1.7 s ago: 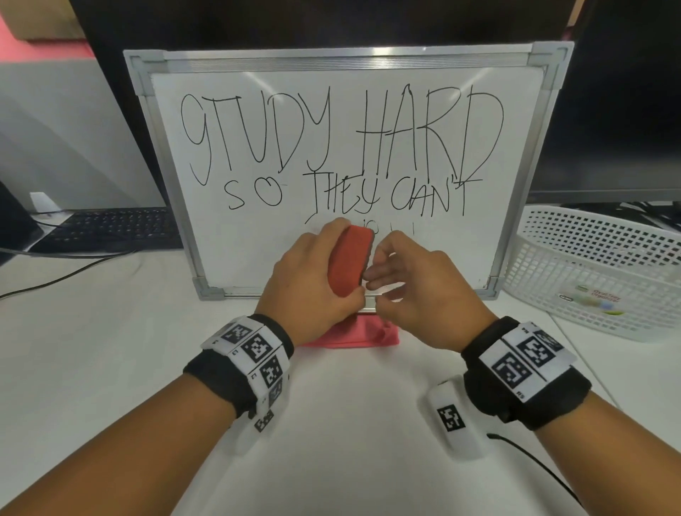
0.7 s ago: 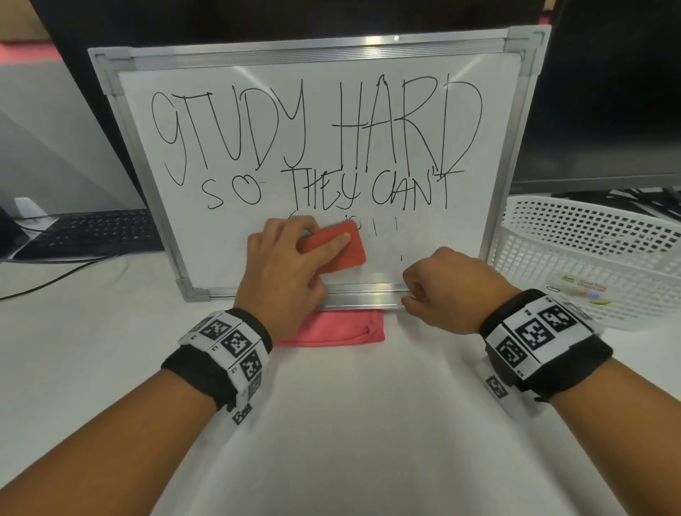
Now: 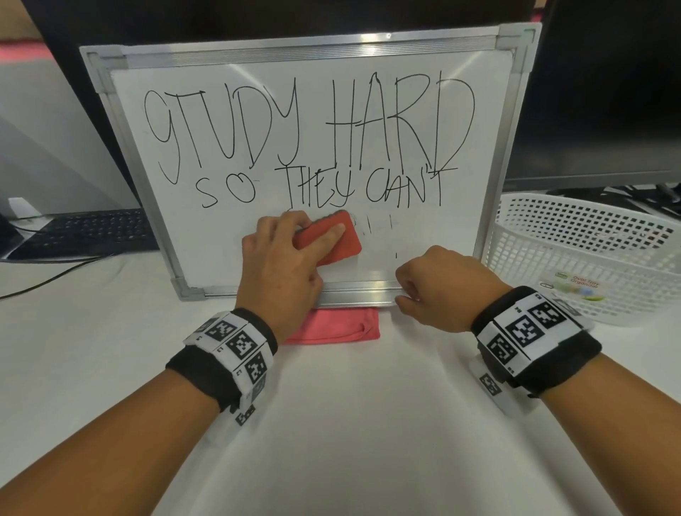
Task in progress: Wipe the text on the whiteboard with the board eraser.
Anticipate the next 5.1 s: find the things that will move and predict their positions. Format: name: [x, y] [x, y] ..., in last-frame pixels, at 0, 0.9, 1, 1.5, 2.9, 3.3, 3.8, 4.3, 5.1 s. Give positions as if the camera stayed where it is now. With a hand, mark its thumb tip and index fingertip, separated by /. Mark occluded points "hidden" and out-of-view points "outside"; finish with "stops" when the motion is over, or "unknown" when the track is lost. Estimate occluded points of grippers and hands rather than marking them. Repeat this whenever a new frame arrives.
red board eraser: [327, 239] [311, 248] [315, 260] [323, 256] [302, 271] [333, 246] [333, 241] [343, 239] [357, 265]
left hand: [305, 272]/[330, 228] [293, 284]/[319, 240] [295, 292]/[325, 252] [304, 288]/[332, 249] [285, 296]/[318, 260] [316, 277]/[342, 237] [319, 271]/[340, 226] [328, 273]/[349, 226] [343, 290]/[371, 253]

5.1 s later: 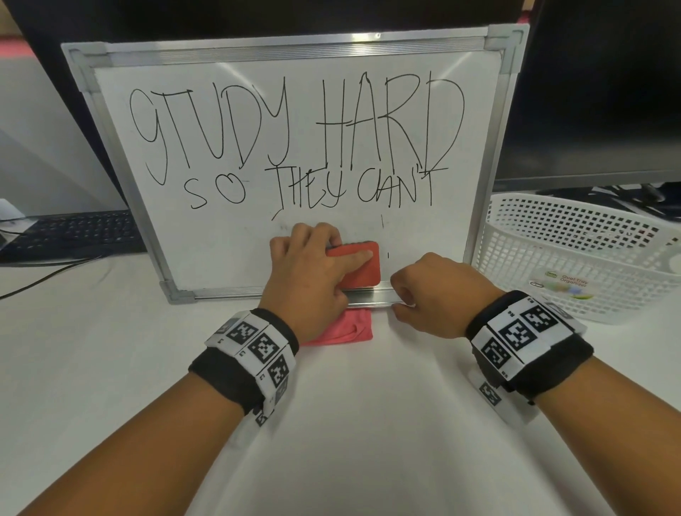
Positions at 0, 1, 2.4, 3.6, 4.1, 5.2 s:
red board eraser: [349, 266] [359, 260] [367, 264] [358, 256] [322, 259] [259, 249]
left hand: [335, 291]/[363, 254] [341, 285]/[370, 245] [350, 287]/[385, 254] [336, 283]/[369, 248] [302, 287]/[331, 255] [249, 285]/[258, 237]
right hand: [391, 302]/[412, 302] [397, 302]/[417, 302] [398, 303]/[417, 302] [396, 302]/[420, 302] [398, 302]/[422, 303] [366, 308]/[394, 304]

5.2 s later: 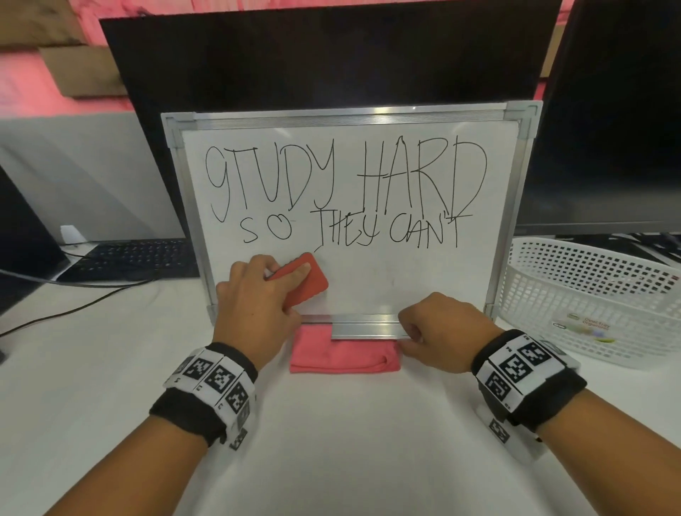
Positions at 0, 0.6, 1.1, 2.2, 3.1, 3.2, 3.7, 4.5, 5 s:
red board eraser: [299, 281] [246, 281] [319, 276] [246, 264] [252, 259] [250, 257] [248, 251] [256, 249] [254, 249]
left hand: [288, 313]/[299, 269] [255, 309]/[239, 264] [313, 310]/[316, 263] [252, 292]/[237, 243] [265, 279]/[243, 235] [263, 276]/[238, 230] [255, 277]/[237, 229] [262, 274]/[245, 225] [259, 276]/[247, 227]
right hand: [395, 340]/[422, 337] [322, 340]/[347, 340] [324, 344]/[349, 343] [333, 343]/[358, 343] stops

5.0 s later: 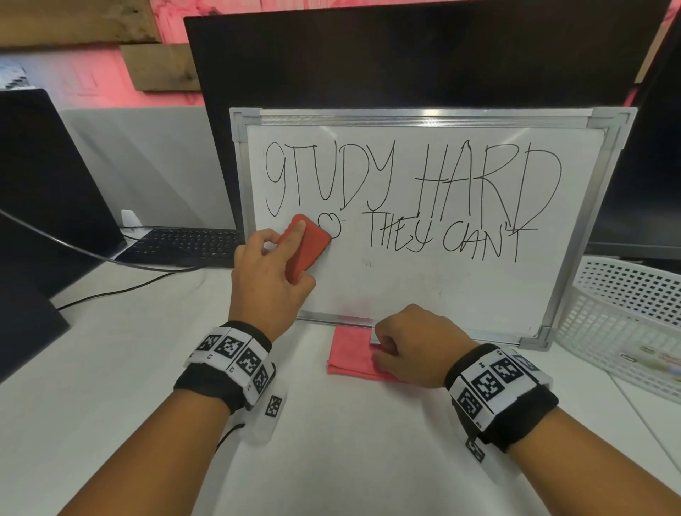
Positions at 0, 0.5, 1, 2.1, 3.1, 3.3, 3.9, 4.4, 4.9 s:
red board eraser: [302, 246] [311, 248] [318, 253] [332, 264] [330, 249] [329, 246] [321, 241] [323, 249] [351, 250]
left hand: [304, 273]/[298, 223] [312, 274]/[306, 223] [317, 281]/[318, 230] [326, 293]/[333, 248] [324, 277]/[328, 228] [328, 275]/[328, 226] [323, 267]/[318, 216] [323, 275]/[320, 223] [348, 280]/[349, 227]

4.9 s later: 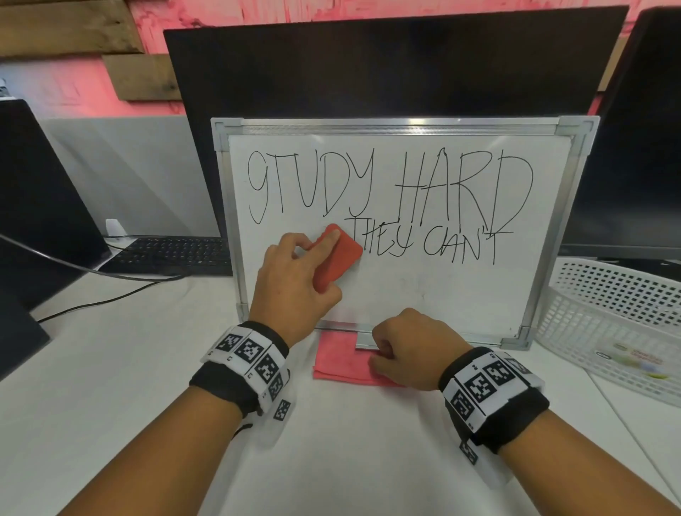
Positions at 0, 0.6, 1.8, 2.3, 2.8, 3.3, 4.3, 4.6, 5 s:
red board eraser: [334, 256] [340, 248] [343, 267] [343, 263] [351, 256] [350, 249] [361, 250] [362, 248] [361, 244]
left hand: [331, 286]/[331, 233] [334, 276]/[341, 227] [336, 295]/[347, 247] [337, 291]/[346, 240] [345, 285]/[352, 232] [346, 280]/[351, 226] [356, 280]/[361, 228] [356, 277]/[361, 226] [358, 276]/[362, 222]

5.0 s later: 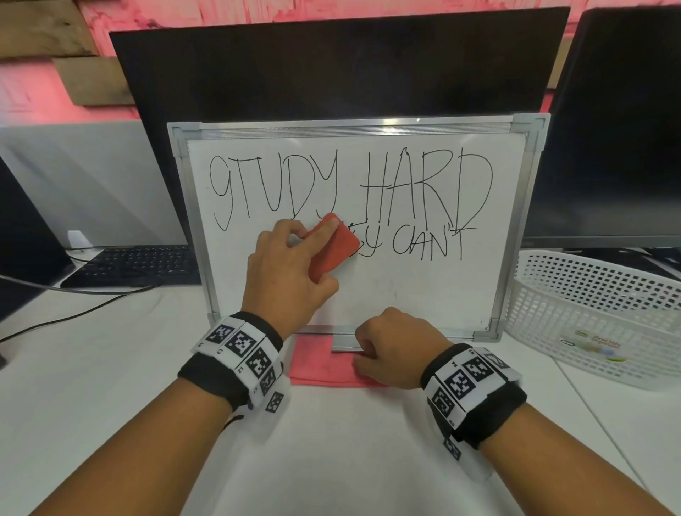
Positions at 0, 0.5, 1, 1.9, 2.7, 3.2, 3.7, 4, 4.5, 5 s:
red board eraser: [331, 246] [333, 248] [324, 265] [312, 288] [331, 252] [333, 249] [341, 259] [343, 258] [360, 290] [353, 299]
left hand: [329, 278]/[331, 224] [329, 281]/[335, 227] [320, 296]/[328, 243] [303, 317]/[321, 267] [322, 285]/[336, 234] [324, 282]/[339, 234] [329, 288]/[350, 242] [331, 289]/[352, 242] [357, 320]/[365, 264] [358, 297]/[345, 248]
right hand: [354, 357]/[379, 355] [356, 357]/[380, 355] [358, 358]/[382, 355] [358, 358]/[381, 355] [361, 354]/[381, 351] [370, 340]/[388, 340] [372, 341]/[388, 341] [373, 341]/[390, 340] [360, 327]/[382, 317] [348, 346]/[357, 284]

